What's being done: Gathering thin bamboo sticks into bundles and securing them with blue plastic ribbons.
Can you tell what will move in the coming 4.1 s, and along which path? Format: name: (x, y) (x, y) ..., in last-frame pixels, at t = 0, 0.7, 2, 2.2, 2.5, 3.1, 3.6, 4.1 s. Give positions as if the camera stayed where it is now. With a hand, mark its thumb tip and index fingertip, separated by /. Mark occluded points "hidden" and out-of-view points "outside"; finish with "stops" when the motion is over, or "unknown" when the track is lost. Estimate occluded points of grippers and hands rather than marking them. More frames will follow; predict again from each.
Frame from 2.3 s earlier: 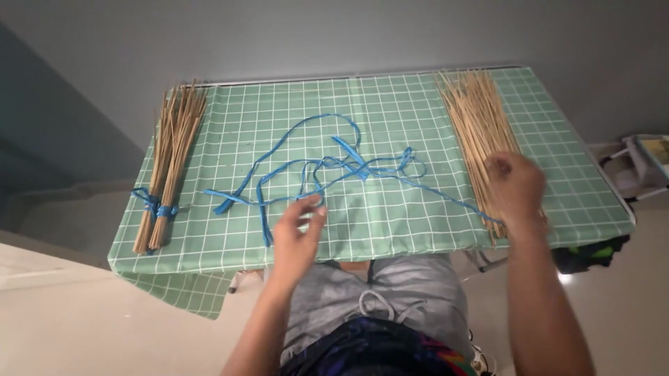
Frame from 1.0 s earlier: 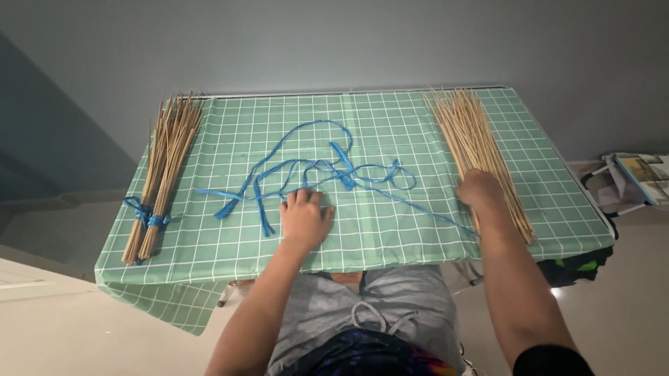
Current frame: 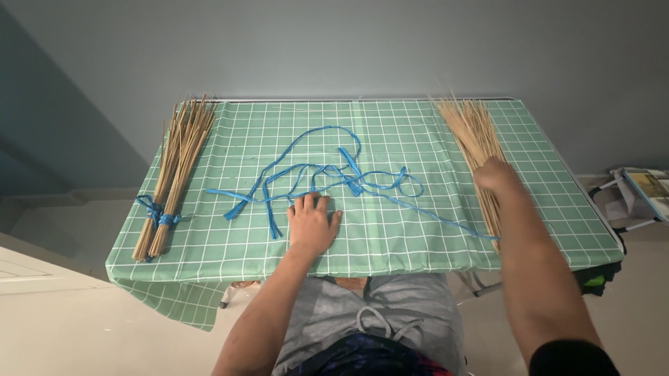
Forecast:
bundle of thin bamboo sticks: (483, 162) (503, 86) (420, 109) (374, 108) (367, 108) (391, 120) (326, 122) (323, 125)
left hand: (340, 215)/(328, 201) (338, 214)/(326, 201) (369, 205)/(372, 153) (397, 181)/(392, 168) (395, 161)/(395, 172) (395, 185)/(391, 187) (360, 155)/(354, 181) (354, 150)/(351, 176)
right hand: (487, 169)/(488, 173) (481, 92)/(465, 110) (358, 189)/(356, 197) (348, 194)/(346, 201) (342, 202)/(342, 204) (330, 216)/(331, 210) (332, 228)/(330, 215) (338, 238)/(338, 222)

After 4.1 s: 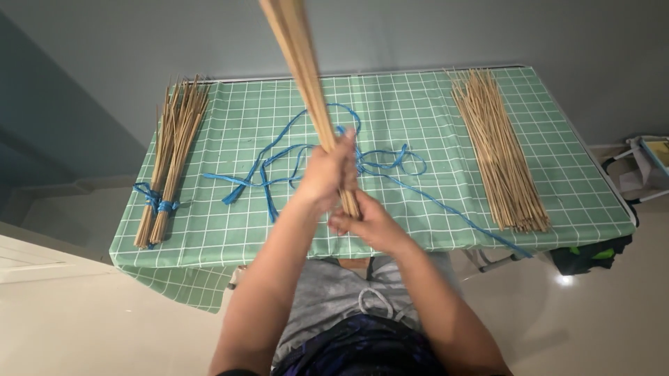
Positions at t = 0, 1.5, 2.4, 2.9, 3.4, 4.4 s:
bundle of thin bamboo sticks: (316, 104) (321, 142) (323, 144) (330, 145) (357, 122) (356, 128)
few thin bamboo sticks: hidden (520, 156) (516, 131) (533, 109) (437, 115) (393, 112)
left hand: (348, 130)/(346, 157) (343, 195)/(352, 204) (335, 189)/(350, 200) (340, 192)/(349, 208) (370, 170)/(374, 190) (373, 182)/(367, 194)
right hand: (336, 221)/(336, 205) (520, 172)/(525, 172) (518, 151)/(521, 157) (533, 140)/(531, 146) (426, 139)/(414, 156) (361, 168)/(353, 147)

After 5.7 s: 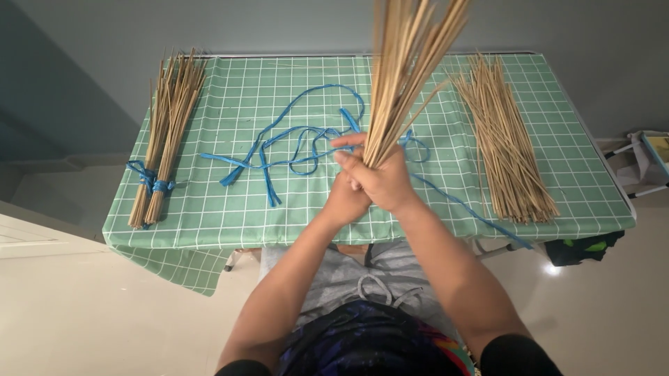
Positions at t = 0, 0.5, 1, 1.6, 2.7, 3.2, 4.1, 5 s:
bundle of thin bamboo sticks: (393, 99) (393, 98) (388, 94) (334, 110) (334, 115) (339, 118) (347, 117) (354, 113)
few thin bamboo sticks: hidden hidden hidden hidden (494, 96) (513, 129) (520, 95) (411, 107)
left hand: (393, 182)/(390, 153) (386, 186)/(381, 171) (383, 191)/(378, 188) (364, 173)/(374, 184) (358, 177)/(365, 187) (354, 185)/(364, 196) (360, 188)/(369, 200) (372, 168)/(383, 175)
right hand: (339, 157)/(336, 142) (339, 162)/(341, 149) (342, 159)/(343, 153) (466, 115)/(474, 107) (485, 125)/(480, 125) (515, 143)/(518, 147) (520, 118)/(514, 106) (392, 140)/(383, 133)

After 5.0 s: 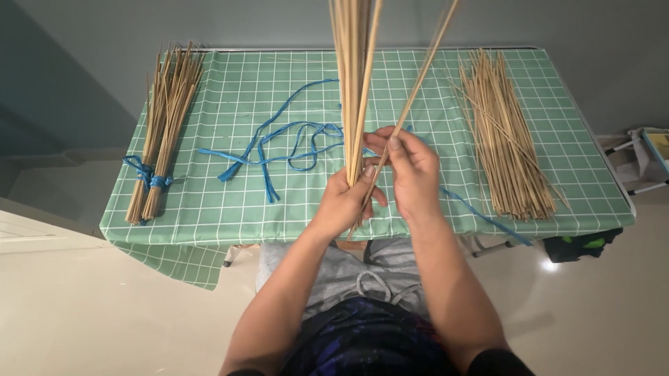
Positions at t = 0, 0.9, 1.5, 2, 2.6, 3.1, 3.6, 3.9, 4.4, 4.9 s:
bundle of thin bamboo sticks: (353, 110) (407, 109) (398, 109) (400, 107) (445, 110) (331, 118) (250, 115) (244, 121) (273, 116) (305, 98)
left hand: (371, 165)/(382, 172) (393, 192)/(388, 198) (392, 196)/(389, 199) (382, 191)/(379, 190) (396, 201)/(390, 211) (372, 168)/(391, 160) (347, 154)/(379, 181) (362, 164)/(370, 144) (368, 179)/(341, 153) (371, 198)/(308, 165)
right hand: (391, 137)/(382, 130) (343, 166)/(350, 152) (347, 168)/(349, 157) (346, 164)/(348, 170) (385, 144)/(381, 151) (406, 164)/(418, 153) (376, 208)/(391, 166) (364, 224)/(375, 186) (346, 208)/(357, 195) (371, 191)/(371, 188)

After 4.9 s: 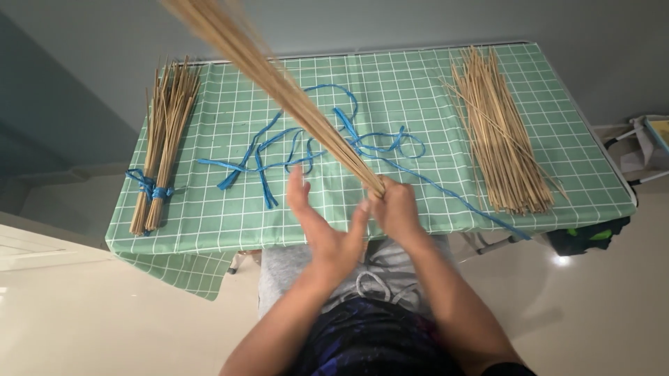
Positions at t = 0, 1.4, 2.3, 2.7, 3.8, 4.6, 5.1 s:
bundle of thin bamboo sticks: (298, 104) (303, 208) (324, 203) (309, 193) (307, 184) (247, 197) (271, 199)
blue plastic ribbon: (410, 172) (434, 144) (360, 126) (331, 153) (356, 171) (377, 196) (364, 179)
left hand: (364, 200)/(299, 170) (327, 199)/(320, 214) (349, 180)/(347, 215) (334, 159)/(350, 148) (337, 149)/(347, 176) (371, 205)/(360, 184) (359, 177)/(356, 139)
right hand: (367, 193)/(367, 190) (476, 173)/(468, 163) (372, 135)/(375, 130) (358, 170)/(361, 139) (361, 187)/(363, 172) (363, 145)/(360, 150) (368, 188)/(359, 188)

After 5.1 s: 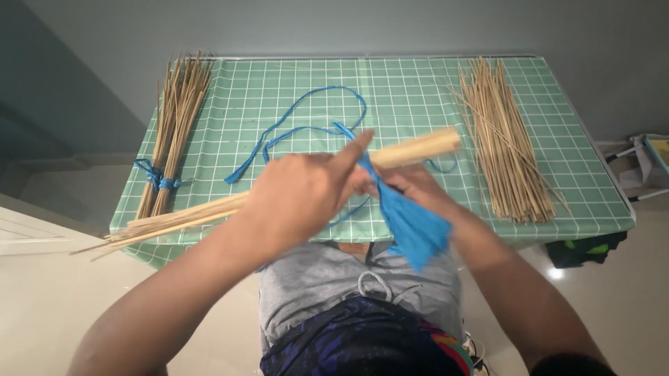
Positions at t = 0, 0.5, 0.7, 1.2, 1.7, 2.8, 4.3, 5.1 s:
bundle of thin bamboo sticks: (282, 193) (247, 202) (267, 211) (239, 199) (262, 204) (237, 209) (292, 187) (304, 198)
blue plastic ribbon: (374, 178) (389, 224) (391, 221) (377, 175) (380, 177) (397, 205) (384, 167) (391, 199)
left hand: (372, 174)/(369, 137) (377, 231)/(381, 187) (384, 232)/(377, 196) (361, 180)/(363, 152) (365, 177)/(365, 153) (361, 199)/(381, 172) (373, 180)/(363, 140) (369, 218)/(371, 177)
right hand: (376, 187)/(366, 187) (396, 208)/(397, 199) (385, 187)/(396, 204) (393, 207)/(379, 185) (400, 183)/(406, 193) (410, 165)/(412, 169) (383, 209)/(368, 213) (398, 175)/(391, 185)

